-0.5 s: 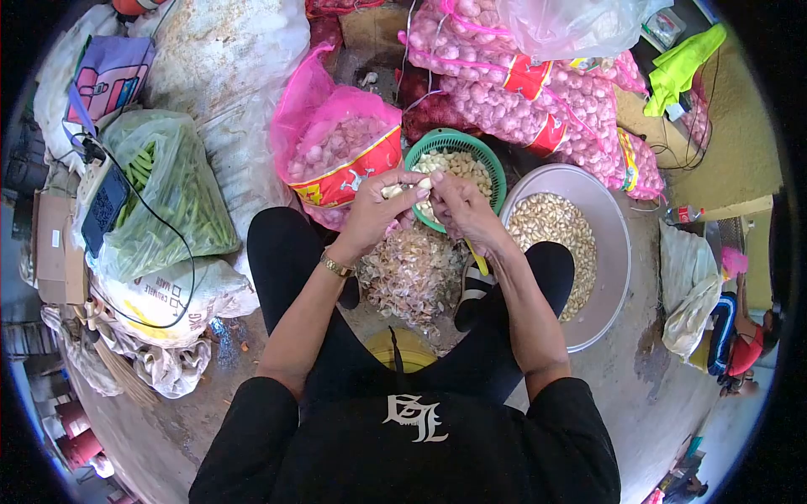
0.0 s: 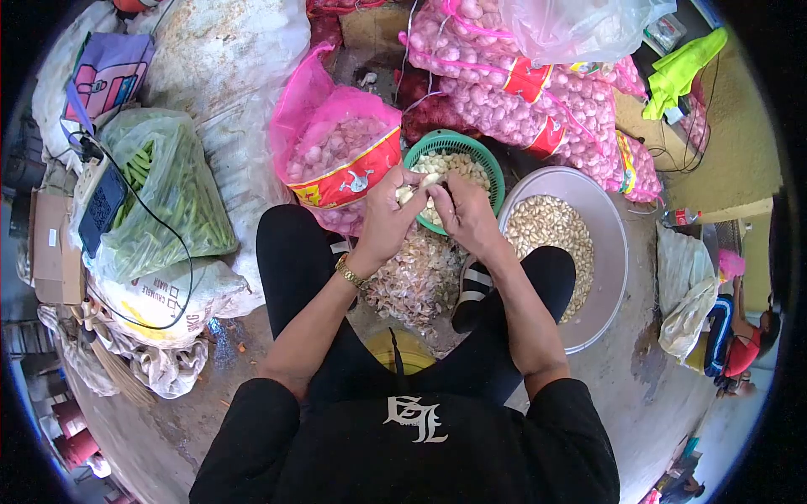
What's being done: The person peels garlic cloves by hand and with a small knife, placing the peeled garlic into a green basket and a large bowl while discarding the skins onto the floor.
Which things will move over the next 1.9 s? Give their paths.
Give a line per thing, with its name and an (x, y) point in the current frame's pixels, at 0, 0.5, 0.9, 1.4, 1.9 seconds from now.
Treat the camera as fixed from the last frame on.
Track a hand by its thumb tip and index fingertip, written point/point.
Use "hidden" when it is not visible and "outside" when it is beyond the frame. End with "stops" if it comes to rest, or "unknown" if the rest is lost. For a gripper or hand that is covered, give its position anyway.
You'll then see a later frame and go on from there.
garlic clove: (429, 181) (422, 190) (425, 198) (421, 192) (403, 169)
left hand: (426, 190)/(426, 183) (422, 193)/(426, 185) (415, 188)/(420, 187) (411, 184)/(416, 183) (391, 165)/(406, 157)
right hand: (431, 190)/(445, 194) (433, 193)/(437, 197) (430, 207)/(435, 204) (432, 215)/(440, 213) (429, 233)/(440, 221)

